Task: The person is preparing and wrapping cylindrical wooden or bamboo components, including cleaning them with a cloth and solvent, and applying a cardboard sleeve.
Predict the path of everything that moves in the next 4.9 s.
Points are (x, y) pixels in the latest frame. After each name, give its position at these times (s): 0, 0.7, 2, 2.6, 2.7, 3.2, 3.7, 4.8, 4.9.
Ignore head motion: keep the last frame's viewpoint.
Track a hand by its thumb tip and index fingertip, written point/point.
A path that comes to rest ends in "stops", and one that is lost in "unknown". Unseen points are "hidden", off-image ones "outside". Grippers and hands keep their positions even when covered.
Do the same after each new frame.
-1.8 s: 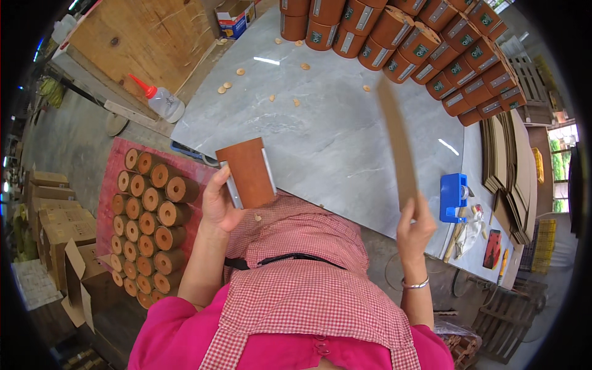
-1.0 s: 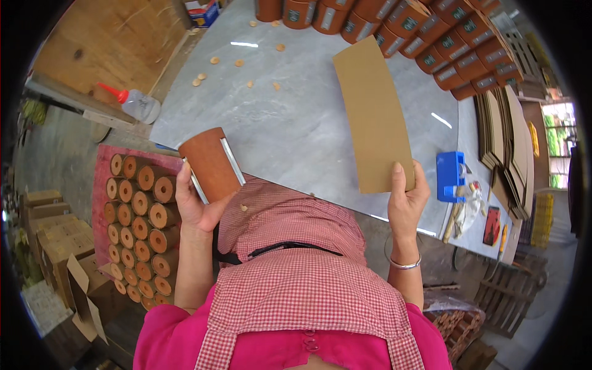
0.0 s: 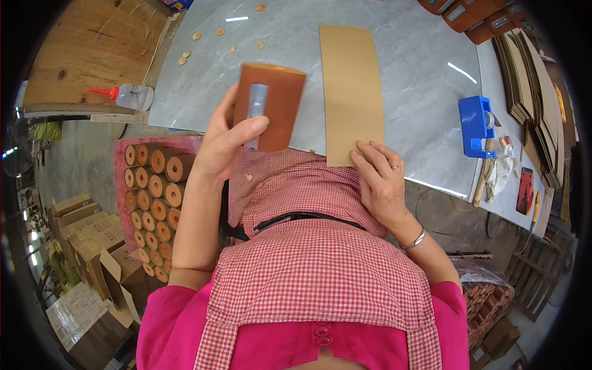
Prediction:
brown wooden cylinder with metal strips: (268, 107) (352, 112) (356, 110) (363, 112) (364, 111) (363, 107) (359, 107) (354, 86) (352, 85)
tan cardboard sleeve strip: (352, 95) (347, 89) (349, 87) (351, 87) (350, 84) (351, 73) (352, 71) (352, 57) (350, 55)
left hand: (265, 120)/(259, 84) (346, 140)/(357, 88) (350, 137)/(361, 88) (369, 116)/(365, 86) (371, 112)/(366, 86) (373, 108)/(365, 85) (372, 111)/(368, 87) (363, 104)/(364, 73) (361, 97)/(362, 74)
right hand: (363, 171)/(356, 154) (359, 172)/(357, 160) (358, 174)/(358, 163) (364, 168)/(362, 163) (364, 168)/(362, 162) (383, 138)/(377, 132) (376, 127)/(380, 118) (353, 115)/(364, 69) (352, 112)/(360, 66)

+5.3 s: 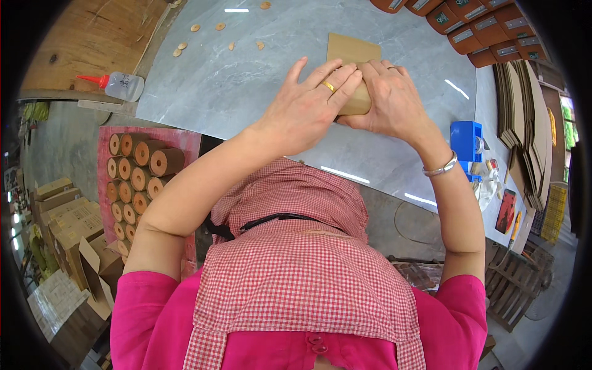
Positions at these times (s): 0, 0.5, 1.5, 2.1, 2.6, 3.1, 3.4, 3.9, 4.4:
brown wooden cylinder with metal strips: (352, 91) (351, 74) (365, 55) (368, 126) (364, 164) (365, 180) (372, 187) (356, 160) (379, 179)
tan cardboard sleeve strip: (353, 79) (352, 75) (367, 58) (367, 159) (366, 208) (365, 180) (372, 187) (356, 163) (374, 186)
left hand: (328, 114)/(355, 75) (341, 94)/(356, 56) (373, 76)/(357, 57) (357, 182)/(361, 106) (339, 208)/(364, 128) (370, 144)/(381, 162) (368, 158)/(378, 174) (363, 150)/(361, 142) (375, 199)/(372, 151)
right hand: (348, 116)/(359, 74) (355, 92)/(360, 48) (348, 66)/(349, 39) (350, 179)/(374, 89) (346, 204)/(379, 126) (366, 213)/(353, 194) (376, 216)/(358, 208) (418, 191)/(455, 147) (386, 186)/(410, 148)

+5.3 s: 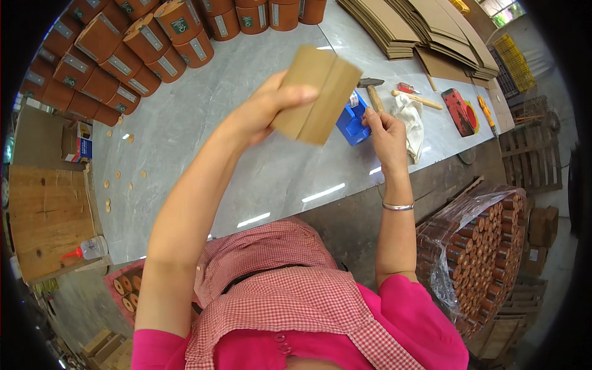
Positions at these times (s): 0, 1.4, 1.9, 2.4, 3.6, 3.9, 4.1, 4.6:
brown wooden cylinder with metal strips: (316, 94) (337, 99) (289, 156) (273, 168) (228, 214) (209, 218) (206, 230) (150, 308)
tan cardboard sleeve strip: (316, 94) (338, 99) (292, 153) (280, 163) (234, 210) (216, 213) (214, 222) (146, 311)
piece of clear tape: hidden (375, 135) (303, 160) (289, 163) (258, 180) (239, 180) (230, 207) hidden
left hand: (315, 92)/(323, 81) (347, 106)/(345, 81) (312, 166)/(295, 127) (301, 179)/(286, 131) (234, 198)/(257, 169) (217, 206)/(232, 174) (202, 219)/(220, 186) (147, 304)/(148, 277)
right hand: (367, 109)/(362, 124) (380, 146)/(381, 159) (302, 169)/(312, 178) (293, 165)/(306, 176) (257, 189)/(285, 199) (243, 187)/(264, 194) (236, 193)/(244, 200) (209, 248)/(219, 248)

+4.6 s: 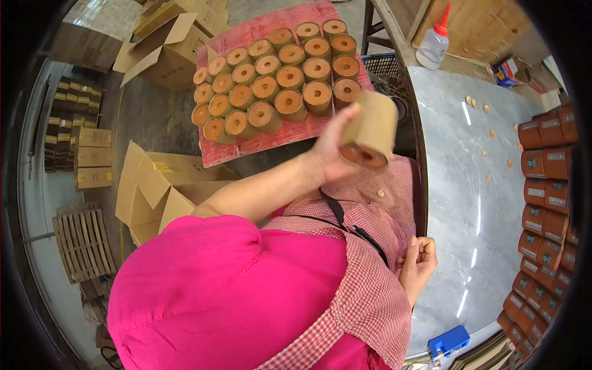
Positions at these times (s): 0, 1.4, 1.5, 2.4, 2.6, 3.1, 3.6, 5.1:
brown wooden cylinder with metal strips: (369, 130) (197, 153) (195, 150) (196, 143) (196, 143) hidden hidden hidden
tan cardboard sleeve strip: (371, 126) (192, 150) (190, 151) (198, 147) (198, 147) hidden hidden hidden
brown wooden cylinder with metal strips and green label: (548, 247) (548, 247) (548, 247) (548, 247) (548, 247) (548, 247) (550, 255) (443, 238)
left hand: (352, 104)/(383, 119) (186, 150)/(199, 147) (184, 149)/(196, 145) (214, 149)/(201, 151) (240, 161)/(240, 167) (426, 157)/(426, 156) (449, 208)/(461, 196) (452, 245)/(460, 228)
right hand: (413, 236)/(411, 248) (401, 212)/(402, 224) (400, 212)/(400, 225) (395, 211)/(396, 223) (399, 220)/(398, 228) (522, 264)/(529, 274) (547, 241)/(551, 264) outside

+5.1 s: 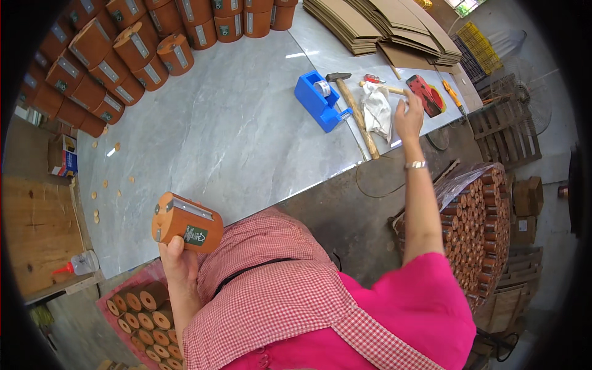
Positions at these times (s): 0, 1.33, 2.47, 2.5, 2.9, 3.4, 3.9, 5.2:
brown wooden cylinder with metal strips and green label: (188, 224) (188, 274) (173, 273) (175, 271) (142, 247) (159, 216) (168, 200) (177, 191)
pale wooden stick: (386, 89) (233, 268) (213, 261) (208, 260) (376, 68) (399, 95) (387, 111) (387, 111)
left hand: (175, 240)/(174, 203) (222, 273)/(188, 242) (201, 266)/(163, 246) (203, 264)/(170, 244) (115, 249)/(138, 225) (135, 222)/(152, 199) (154, 193)/(181, 166) (140, 196)/(182, 166)
right hand: (400, 100)/(404, 92) (259, 280)/(254, 271) (230, 272)/(230, 263) (224, 271)/(223, 265) (399, 102)/(398, 87) (400, 107)/(407, 99) (158, 207)/(150, 182) (207, 118)/(216, 125)

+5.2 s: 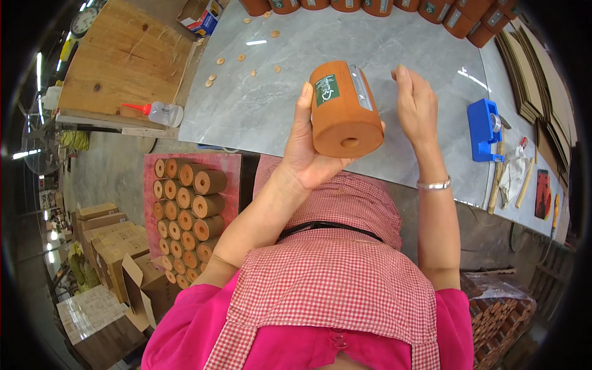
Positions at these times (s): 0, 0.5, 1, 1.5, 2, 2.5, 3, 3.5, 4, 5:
brown wooden cylinder with metal strips and green label: (344, 109) (333, 113) (346, 130) (351, 137) (371, 122) (379, 137) (367, 122) (402, 130) (366, 122) (355, 116)
left hand: (294, 87)/(355, 92) (290, 83)/(343, 83) (312, 92)/(340, 90) (318, 94)/(349, 95) (296, 95)/(343, 94) (365, 151)/(375, 114) (360, 117)/(356, 102) (357, 99)/(374, 99) (351, 99)/(369, 107) (359, 131)/(343, 94)
right hand: (400, 70)/(397, 82) (356, 120)/(365, 94) (350, 122)/(366, 100) (362, 118)/(363, 112) (362, 138)/(380, 105) (417, 138)/(387, 121) (388, 130)/(385, 106) (429, 141)/(401, 119) (518, 78)/(532, 80) (565, 129)/(558, 128)

